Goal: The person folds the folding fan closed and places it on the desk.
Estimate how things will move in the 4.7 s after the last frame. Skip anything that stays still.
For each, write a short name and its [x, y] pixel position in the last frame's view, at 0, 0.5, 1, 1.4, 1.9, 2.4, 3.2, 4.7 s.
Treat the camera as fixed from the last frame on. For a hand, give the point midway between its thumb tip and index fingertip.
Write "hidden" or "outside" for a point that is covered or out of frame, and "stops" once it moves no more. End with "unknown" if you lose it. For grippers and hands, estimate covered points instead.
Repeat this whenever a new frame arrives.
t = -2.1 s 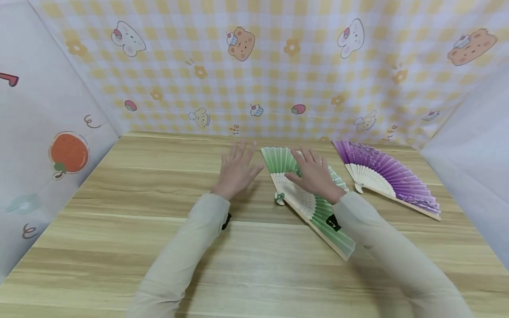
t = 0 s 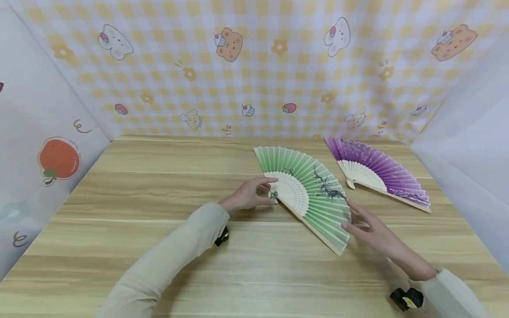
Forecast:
right hand: [344, 212] [350, 217] [352, 224] [353, 227] [354, 227] [356, 228] [361, 231] [352, 232]

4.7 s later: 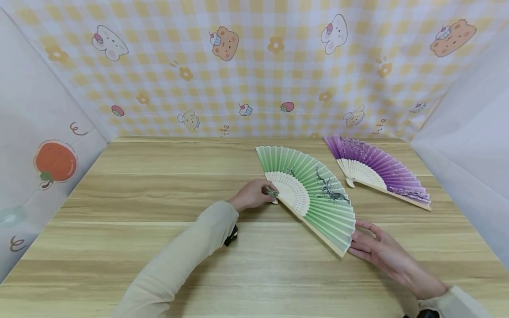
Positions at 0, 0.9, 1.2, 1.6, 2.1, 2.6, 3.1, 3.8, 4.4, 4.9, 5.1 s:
green folding fan: [307, 187] [307, 186] [307, 185] [306, 184] [302, 185] [294, 183] [282, 183] [269, 181] [264, 180] [259, 179] [258, 180]
left hand: [274, 198] [273, 198] [273, 198] [273, 199] [270, 198] [263, 200] [251, 204] [241, 208] [238, 210] stops
right hand: [352, 231] [349, 231] [349, 231] [351, 229] [350, 225] [344, 224] [333, 223] [324, 217] [319, 213] [316, 208] [315, 205]

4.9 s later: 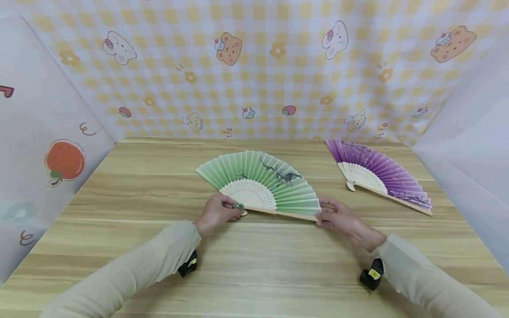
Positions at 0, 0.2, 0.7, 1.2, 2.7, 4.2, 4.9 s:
left hand: [237, 212] [236, 212] [236, 213] [237, 214] [227, 193] [197, 173] [199, 174]

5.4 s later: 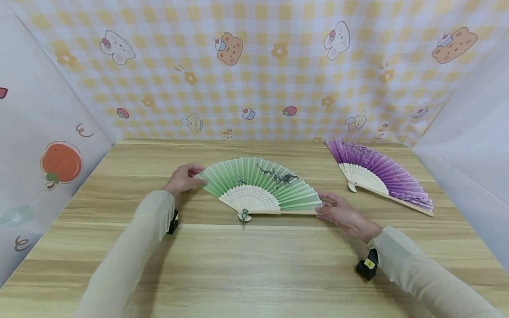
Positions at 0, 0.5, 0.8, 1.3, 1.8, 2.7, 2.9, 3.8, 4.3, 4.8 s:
green folding fan: [258, 184] [258, 184] [257, 185] [258, 186] [259, 186] [263, 186] [264, 185] [267, 178] [269, 176] [270, 175]
right hand: [316, 203] [316, 202] [316, 203] [317, 202] [319, 201] [327, 196] [328, 194] [331, 185] [335, 181] [336, 180]

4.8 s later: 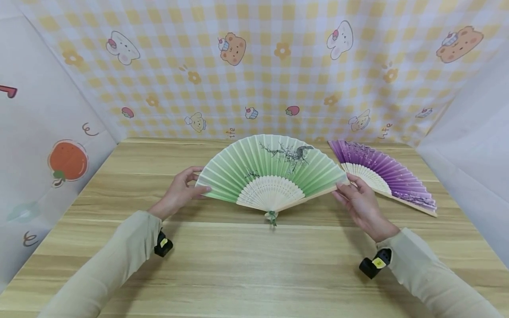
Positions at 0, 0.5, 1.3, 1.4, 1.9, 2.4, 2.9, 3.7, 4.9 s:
green folding fan: [272, 174] [269, 172] [266, 170] [266, 169] [267, 166] [266, 166] [267, 168] [268, 176] [269, 183]
left hand: [204, 180] [200, 179] [192, 177] [191, 178] [189, 177] [188, 175] [188, 174] [194, 175] [202, 173]
right hand: [339, 179] [337, 179] [336, 181] [336, 181] [339, 179] [337, 176] [338, 175] [333, 173] [326, 173]

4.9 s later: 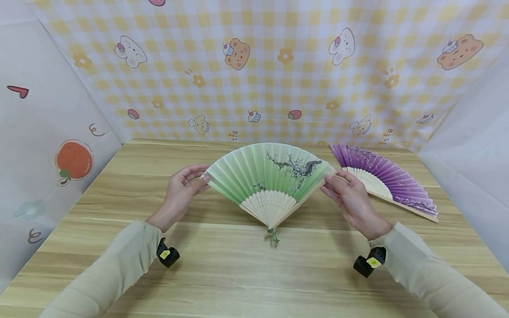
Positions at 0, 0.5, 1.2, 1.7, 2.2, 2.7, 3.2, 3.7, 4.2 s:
left hand: [205, 173] [208, 174] [211, 174] [214, 171] [216, 170] [220, 169] [224, 168] [229, 163] [232, 161]
right hand: [326, 175] [324, 175] [319, 173] [316, 172] [313, 170] [311, 169] [310, 171] [309, 170] [305, 172]

